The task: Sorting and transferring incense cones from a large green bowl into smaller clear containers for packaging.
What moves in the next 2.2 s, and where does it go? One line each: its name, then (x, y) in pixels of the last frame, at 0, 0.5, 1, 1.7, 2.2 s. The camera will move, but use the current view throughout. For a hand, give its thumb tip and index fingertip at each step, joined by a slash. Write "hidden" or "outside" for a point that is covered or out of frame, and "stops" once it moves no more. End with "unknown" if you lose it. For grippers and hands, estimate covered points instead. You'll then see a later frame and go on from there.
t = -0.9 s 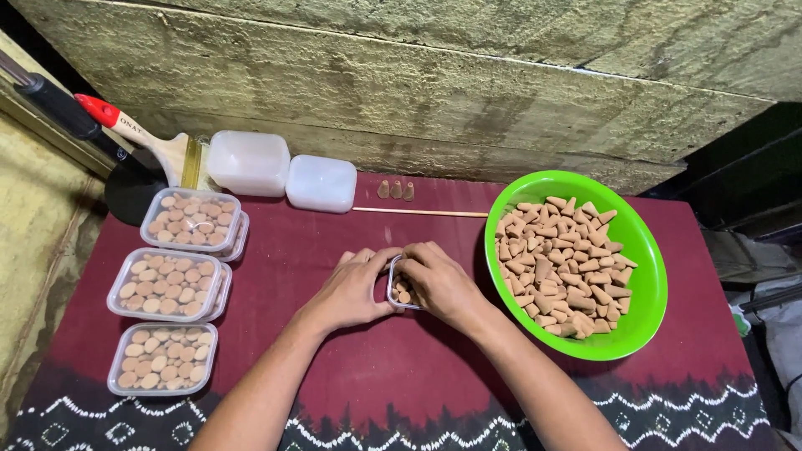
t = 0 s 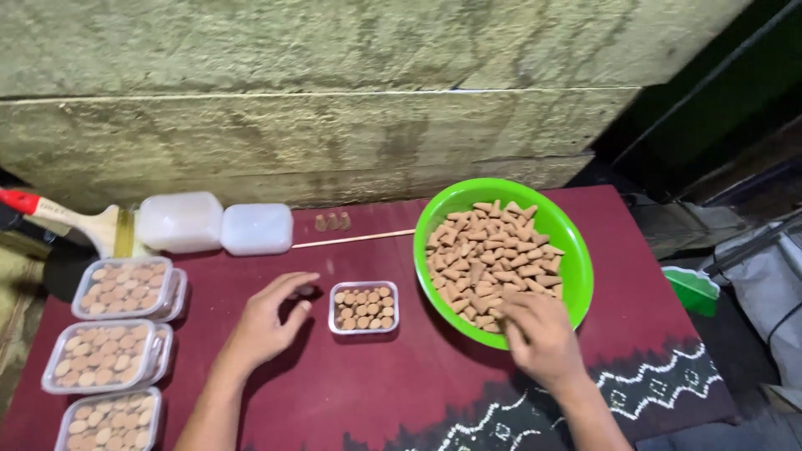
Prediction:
left hand: (305, 304)/(317, 277) (474, 264)/(479, 249) (478, 255)/(478, 249) (502, 263)/(515, 257) (568, 299)/(584, 268)
right hand: (508, 317)/(500, 309) (570, 322)/(545, 320) stops

